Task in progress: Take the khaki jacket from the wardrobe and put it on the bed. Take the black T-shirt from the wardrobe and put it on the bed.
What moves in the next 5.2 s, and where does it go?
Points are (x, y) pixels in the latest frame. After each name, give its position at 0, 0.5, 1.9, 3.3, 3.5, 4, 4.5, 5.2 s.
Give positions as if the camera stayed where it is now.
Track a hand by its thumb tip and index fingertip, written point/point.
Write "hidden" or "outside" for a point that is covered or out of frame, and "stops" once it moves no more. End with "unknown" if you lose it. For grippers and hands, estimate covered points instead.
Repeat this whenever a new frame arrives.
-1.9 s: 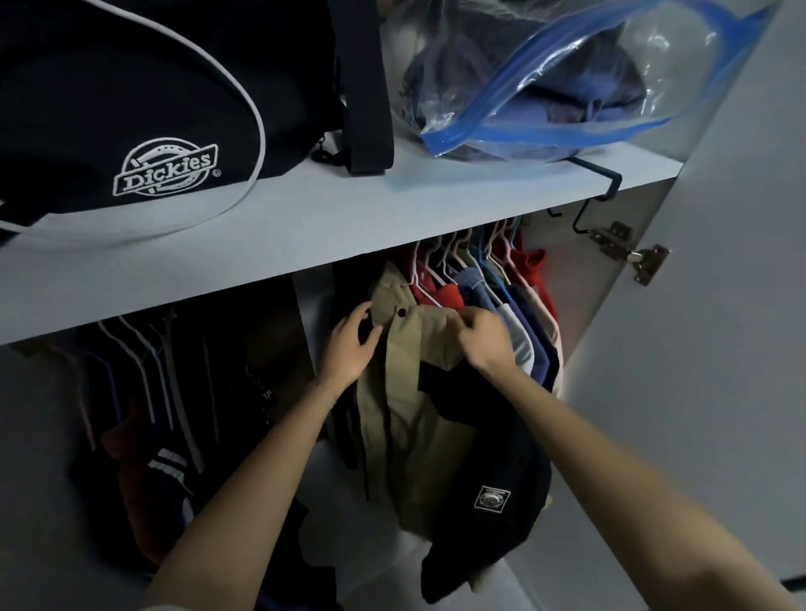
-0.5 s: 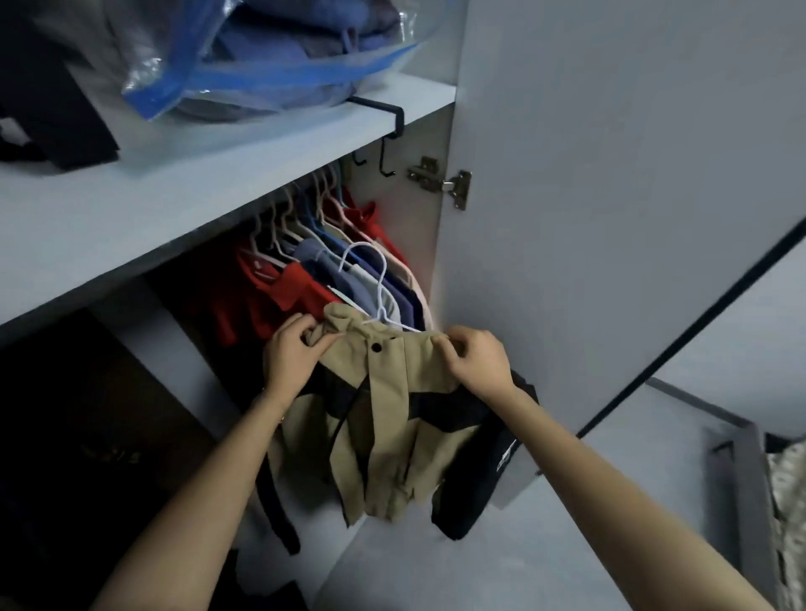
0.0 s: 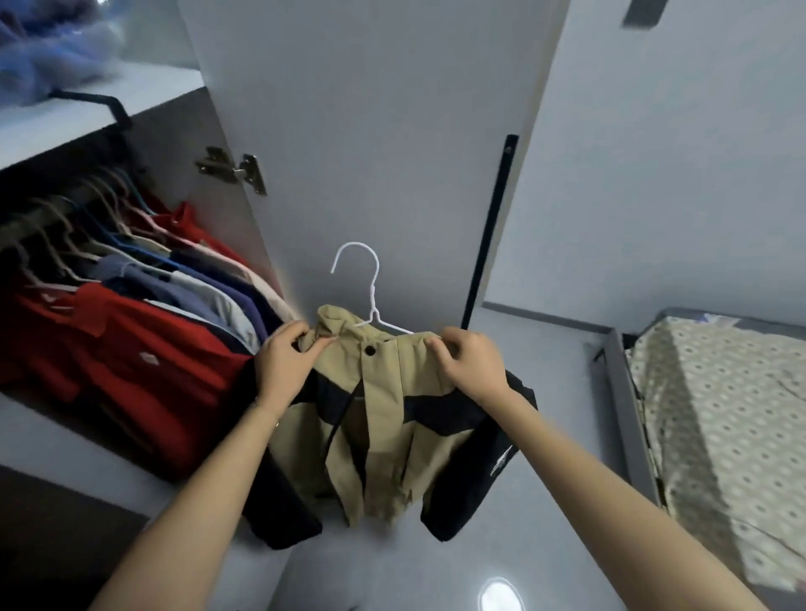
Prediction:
khaki and black jacket: (380, 426) (555, 453) outside outside outside outside outside outside
left hand: (333, 337)/(300, 351) (552, 361)/(514, 367) outside outside outside outside outside outside/(783, 347)
right hand: (430, 337)/(445, 360) (658, 387)/(661, 410) outside outside outside outside outside outside

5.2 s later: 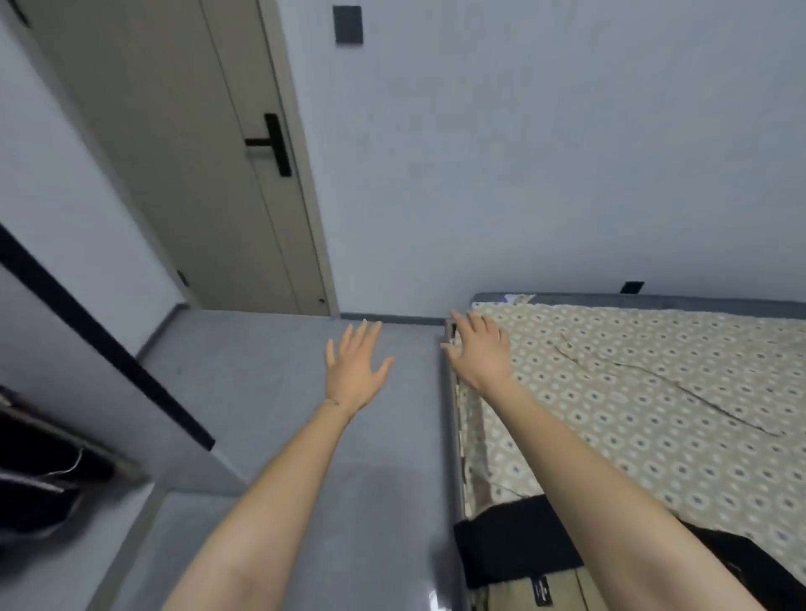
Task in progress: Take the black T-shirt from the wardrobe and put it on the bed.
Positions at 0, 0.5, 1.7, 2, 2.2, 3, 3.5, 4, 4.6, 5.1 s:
left hand: (390, 355)/(375, 321) (110, 401)/(79, 370) outside outside outside outside outside outside outside outside
right hand: (445, 344)/(457, 311) (151, 367)/(150, 330) outside outside outside outside outside outside outside outside

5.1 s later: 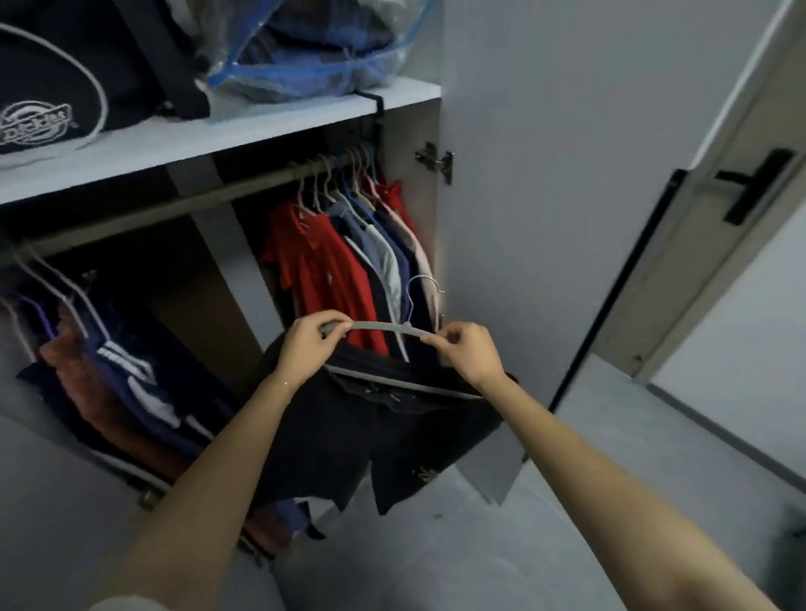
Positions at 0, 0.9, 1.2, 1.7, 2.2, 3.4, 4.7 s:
black garment with yellow print: (375, 428) outside outside outside hidden outside hidden
left hand: (348, 327)/(354, 327) outside outside unknown
right hand: (422, 336)/(438, 352) outside outside unknown

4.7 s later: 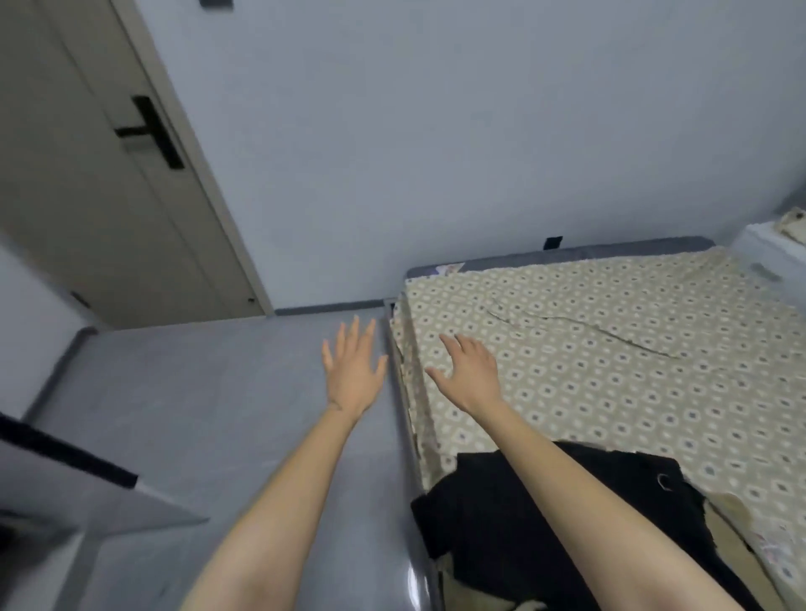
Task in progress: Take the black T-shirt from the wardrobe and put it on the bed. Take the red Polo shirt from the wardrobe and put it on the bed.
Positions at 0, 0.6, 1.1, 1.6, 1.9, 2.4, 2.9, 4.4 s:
left hand: (384, 355)/(369, 324) outside outside outside outside outside outside outside
right hand: (428, 364)/(444, 333) (28, 443)/(39, 389) outside outside outside outside outside outside

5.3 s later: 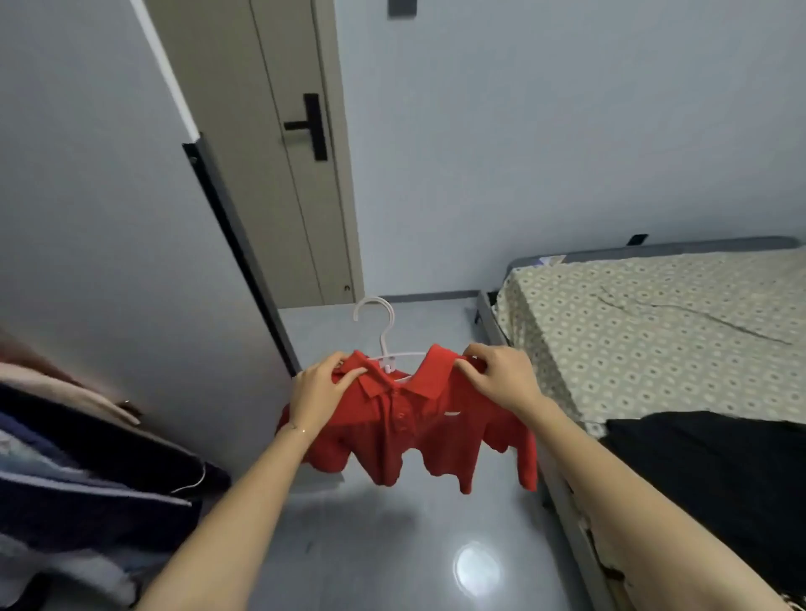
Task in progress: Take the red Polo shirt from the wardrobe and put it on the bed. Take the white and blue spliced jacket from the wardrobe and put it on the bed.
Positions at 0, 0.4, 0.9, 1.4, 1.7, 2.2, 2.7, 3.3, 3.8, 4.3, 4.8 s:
red polo shirt: (403, 422) (560, 441) (749, 453) outside outside outside (795, 524) outside outside hidden hidden
left hand: (362, 369)/(348, 366) (549, 342)/(533, 336) (780, 367)/(759, 357) outside outside outside outside outside (701, 309)/(666, 290) (470, 365)/(440, 343) (183, 566)/(111, 560)
right hand: (458, 360)/(465, 362) (652, 375)/(656, 386) outside outside outside outside outside outside (746, 316)/(749, 296) (528, 324)/(518, 292) (286, 454)/(264, 408)

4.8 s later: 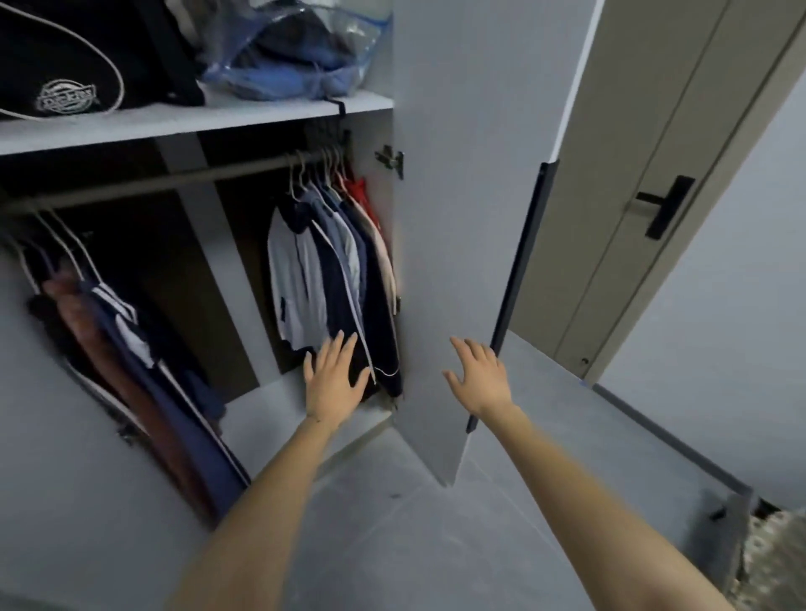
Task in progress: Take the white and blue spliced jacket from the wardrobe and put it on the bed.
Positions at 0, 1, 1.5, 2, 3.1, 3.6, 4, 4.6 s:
white and navy jacket: (309, 283) (309, 283) (308, 287) (306, 283) (315, 289) (335, 304) (375, 334) (524, 450)
left hand: (367, 366)/(352, 334) (240, 274)/(220, 258) (241, 263)/(226, 244) (225, 251)/(216, 233) (261, 241)/(252, 223) (307, 225)/(306, 220) (364, 250)/(357, 250) (523, 352)/(509, 352)
right hand: (446, 368)/(457, 336) (312, 248)/(314, 225) (307, 231)/(315, 237) (314, 226)/(313, 231) (317, 216)/(323, 228) (358, 241)/(362, 255) (417, 274)/(419, 292) (605, 418)/(596, 441)

